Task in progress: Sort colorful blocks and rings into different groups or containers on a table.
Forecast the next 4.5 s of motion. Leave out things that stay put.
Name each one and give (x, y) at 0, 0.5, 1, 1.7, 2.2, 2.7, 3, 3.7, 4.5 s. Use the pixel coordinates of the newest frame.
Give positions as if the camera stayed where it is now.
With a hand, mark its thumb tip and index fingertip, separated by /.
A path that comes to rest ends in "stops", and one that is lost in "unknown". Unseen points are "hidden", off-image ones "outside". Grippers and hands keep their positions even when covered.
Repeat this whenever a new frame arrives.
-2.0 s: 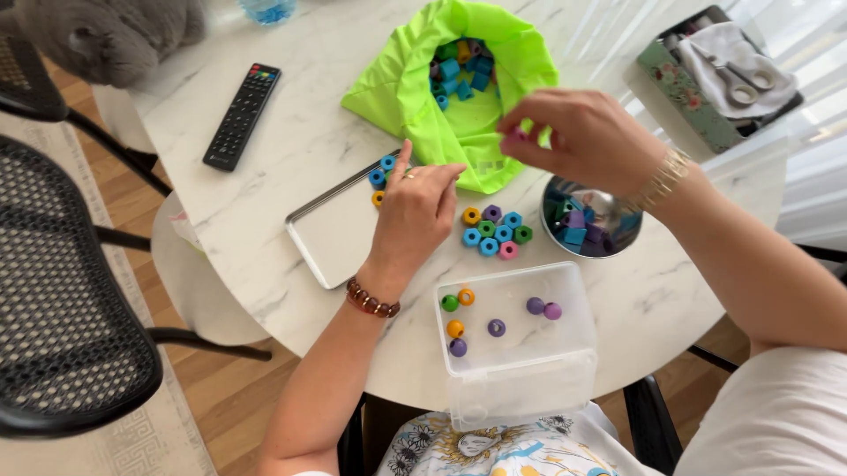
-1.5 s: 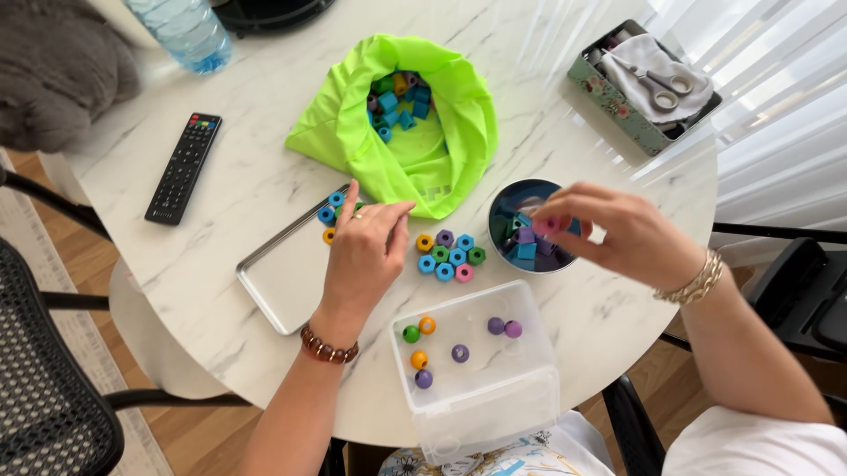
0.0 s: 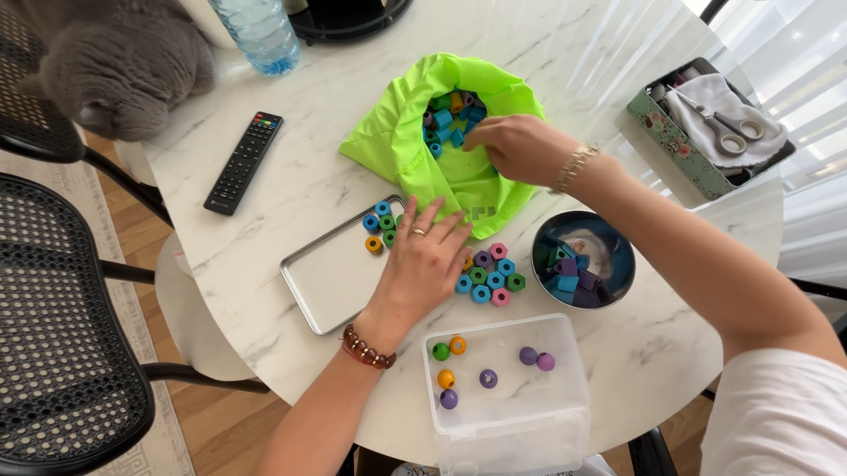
lime green fabric bag: (447, 139) (457, 134) (455, 127) (459, 119) (448, 127) stops
handful of colorful beads: hidden hidden hidden (445, 110) (456, 95) (441, 196) (449, 239) (464, 255) (464, 260)
green cylinder bead: hidden hidden hidden hidden hidden (449, 188) (473, 233) (483, 257) (491, 266)
purple cylinder bead: hidden hidden hidden hidden hidden hidden (450, 231) (462, 260) (454, 273)
left hand: (474, 248)/(471, 227) (475, 240)/(472, 218) (429, 124)/(433, 115) (427, 126)/(446, 97) (429, 138)/(454, 142) (402, 173)/(447, 169) (415, 197)/(446, 207) (439, 209)/(481, 212) (449, 213)/(494, 213)
right hand: (492, 148)/(477, 151) (535, 135)/(539, 124) (451, 145)/(449, 77) (438, 140)/(429, 97) (441, 119)/(441, 81) (433, 220)/(419, 180) (439, 274)/(426, 215) (504, 265)/(481, 250) (499, 277)/(492, 253)

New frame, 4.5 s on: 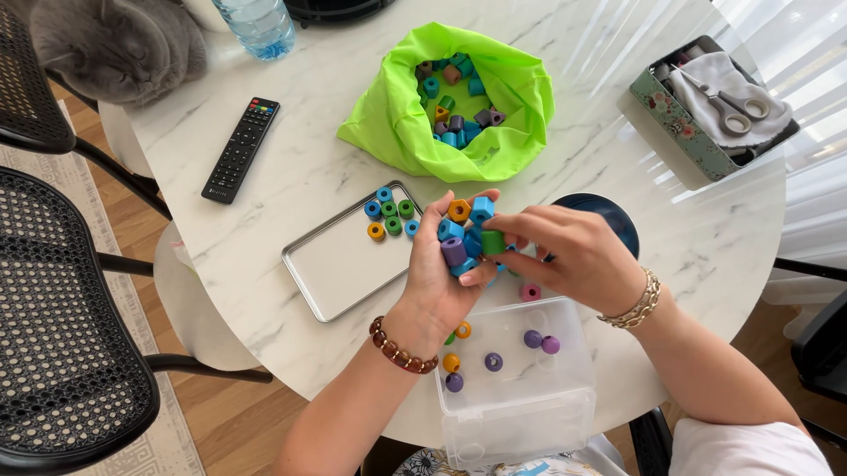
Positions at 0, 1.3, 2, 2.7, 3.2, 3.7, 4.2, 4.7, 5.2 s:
clear plastic box with round beads: (513, 373) (513, 373) (513, 373) (502, 386) (504, 388) (515, 382) (505, 378) stops
pink hexagonal bead: (531, 291) (531, 291) (531, 291) (508, 268) (501, 266) stops
handful of colorful beads: (464, 238) (318, 318) (354, 322) (387, 317) (389, 316) (396, 314) (405, 272) (426, 267) (413, 273)
green cylinder bead: (492, 242) (382, 234) stops
yellow cylinder bead: hidden (376, 314) (329, 294) stops
light blue hexagonal bead: (482, 209) (317, 299) (360, 303) (395, 298) (392, 297) (397, 293) (415, 252) (443, 249) (492, 205)
yellow hexagonal bead: (459, 210) (298, 308) (337, 309) (372, 301) (371, 305) (376, 304) (393, 248) (424, 244) (424, 241)
purple cylinder bead: (454, 251) (327, 336) (356, 346) (386, 340) (393, 338) (403, 333) (397, 291) (419, 283) (411, 282)
dark blue cylinder bead: hidden hidden (366, 326) (399, 320) (401, 317) (407, 314) (421, 294) (435, 275) hidden
left hand: (448, 190)/(495, 189) (274, 297)/(313, 278) (325, 297)/(359, 287) (358, 290)/(393, 282) (352, 296)/(393, 288) (360, 295)/(398, 281) (379, 231)/(425, 234) (416, 225)/(448, 235) (412, 220)/(432, 228)
right hand: (501, 253)/(493, 228) (379, 326)/(394, 300) (551, 333)/(523, 309) (513, 278)/(523, 267) (496, 270)/(493, 264) (568, 348)/(553, 319) (566, 305)/(565, 271) (446, 263)/(438, 236) (495, 223)/(498, 195)

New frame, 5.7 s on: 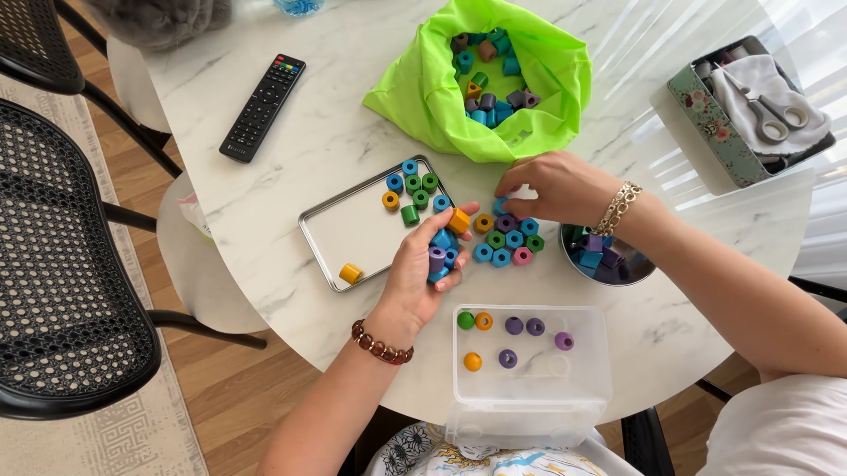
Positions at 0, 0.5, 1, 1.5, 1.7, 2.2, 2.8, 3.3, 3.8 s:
handful of colorful beads: (445, 246) (449, 260) (439, 248) (444, 254) (442, 257) (358, 275) (438, 251) (460, 225) (478, 230)
yellow hexagonal bead: (458, 221) (476, 219) (481, 199) hidden hidden hidden (489, 208) stops
purple cylinder bead: (435, 260) (446, 264) (436, 256) (445, 246) (442, 245) (399, 237) (396, 230) stops
light blue hexagonal bead: hidden hidden (438, 230) (400, 237) (385, 240) (344, 248) (468, 191) (515, 193) hidden
light blue angular bead: hidden hidden hidden hidden hidden (365, 302) (433, 270) (465, 203) (485, 212)
dark blue cylinder bead: hidden hidden hidden hidden hidden (363, 281) (444, 252) (460, 226) hidden
left hand: (446, 206)/(471, 204) (463, 206)/(471, 214) (427, 195)/(461, 215) (423, 198)/(459, 213) (417, 200)/(454, 214) (326, 241)/(351, 232) (424, 199)/(458, 200) (457, 180)/(474, 179) (470, 171)/(499, 195)
right hand: (509, 207)/(503, 196) (472, 238)/(466, 214) (487, 204)/(488, 192) (450, 254)/(455, 233) (446, 250)/(447, 238) (405, 242)/(399, 225) (477, 204)/(474, 179) (524, 189)/(522, 183) (487, 231)/(482, 207)

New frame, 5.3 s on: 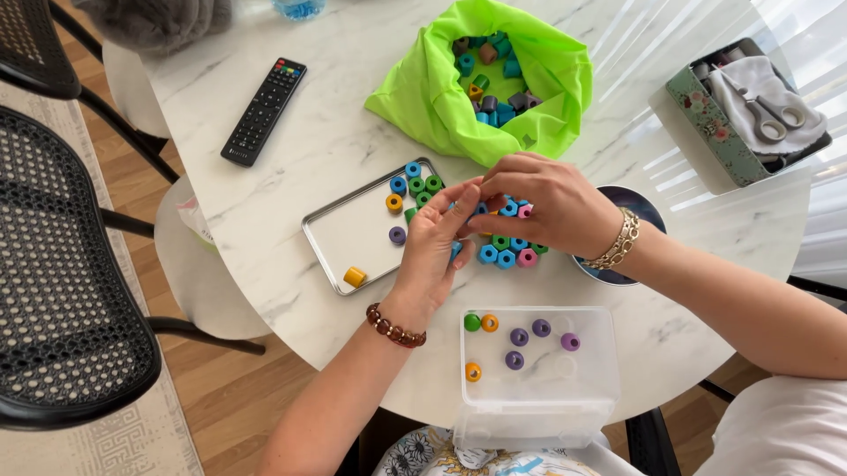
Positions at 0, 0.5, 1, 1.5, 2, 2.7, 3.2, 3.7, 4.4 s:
dark blue cylinder bead: (479, 209) (442, 223) (437, 228) stops
light blue hexagonal bead: (455, 249) (371, 282) (427, 270) (490, 182) (488, 212) hidden hidden hidden (497, 205)
left hand: (467, 187)/(477, 184) (350, 242)/(359, 226) (399, 234)/(414, 197) (464, 224)/(474, 196) (467, 217)/(476, 201) (508, 169)/(509, 134) (503, 178)/(493, 170) (500, 183)/(493, 171) (504, 135)/(487, 123)
right hand: (473, 226)/(478, 198) (446, 234)/(440, 212) (424, 284)/(417, 259) (494, 193)/(488, 173) (487, 197)/(491, 207) (518, 99)/(509, 95) (499, 138)/(511, 103) (486, 132)/(478, 109) (507, 122)/(505, 94)

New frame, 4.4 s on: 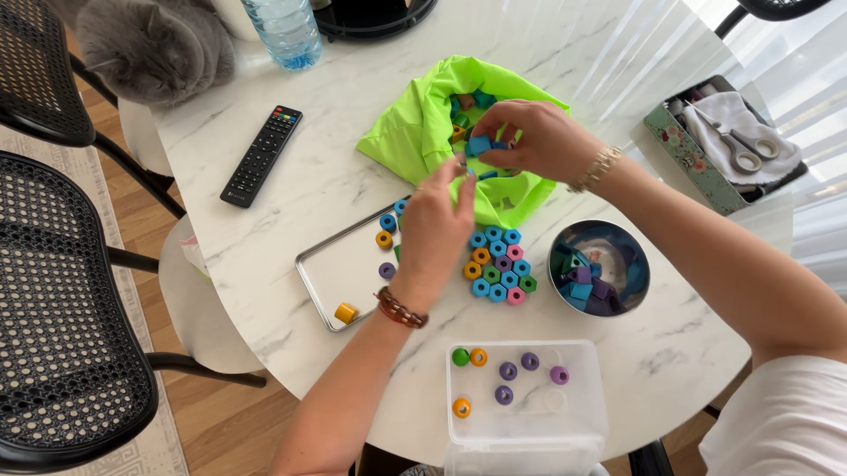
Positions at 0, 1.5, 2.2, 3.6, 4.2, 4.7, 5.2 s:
blue hexagonal bead: (496, 147) (625, 283) (523, 241) stops
blue block bead: (479, 144) (564, 257) hidden hidden hidden hidden hidden
purple triangular bead: hidden hidden hidden (458, 192) (489, 273) (568, 228) hidden
light blue triangular bead: hidden hidden hidden (458, 206) (489, 307) (415, 301) (524, 285)
left hand: (480, 175)/(466, 162) (544, 246)/(560, 231) (491, 285)/(488, 232) (455, 220)/(463, 207) (491, 297)/(501, 282) (429, 317)/(426, 280) (532, 301)/(545, 261)
right hand: (486, 160)/(482, 135) (556, 274)/(563, 236) (526, 238)/(529, 229) (463, 224)/(455, 179) (501, 292)/(488, 259) (572, 245)/(567, 220) (590, 277)/(582, 249)

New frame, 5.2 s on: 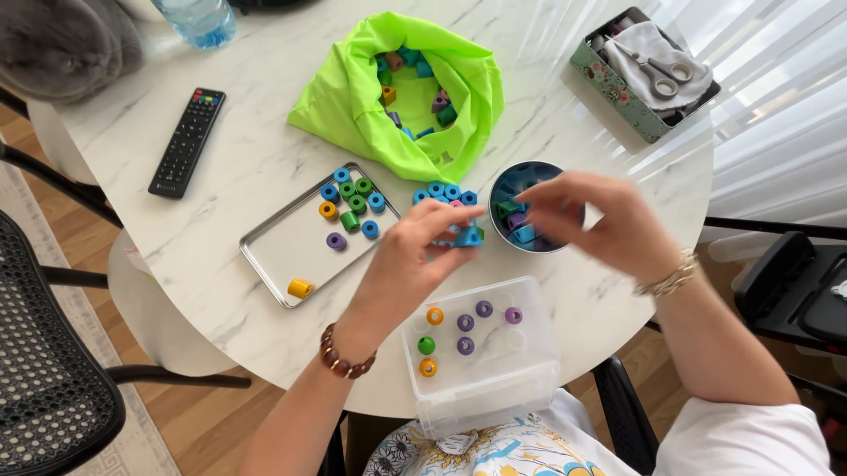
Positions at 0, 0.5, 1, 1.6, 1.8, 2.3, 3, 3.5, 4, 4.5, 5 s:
light blue triangular bead: (468, 237) (533, 193) hidden hidden hidden hidden hidden hidden hidden hidden hidden
dark green cylinder bead: hidden hidden hidden hidden hidden (459, 111) (468, 192) (316, 199) (314, 209) stops
left hand: (478, 251)/(485, 210) (514, 207)/(523, 150) (466, 193)/(456, 158) (423, 176)/(429, 159) (420, 178)/(426, 170) (421, 166)/(424, 159) (437, 193)/(426, 213) (459, 217)/(448, 230) (451, 194)/(430, 204) (447, 192)/(417, 175) (450, 192)/(421, 179)
right hand: (532, 223)/(522, 197) (538, 206)/(541, 186) (477, 112)/(466, 113) (467, 132)/(459, 107) (465, 136)/(454, 115) (454, 123)/(452, 106) (465, 220)/(465, 195) (336, 202)/(321, 185) (358, 104)/(352, 93) (438, 141)/(436, 124) (442, 136)/(432, 126)

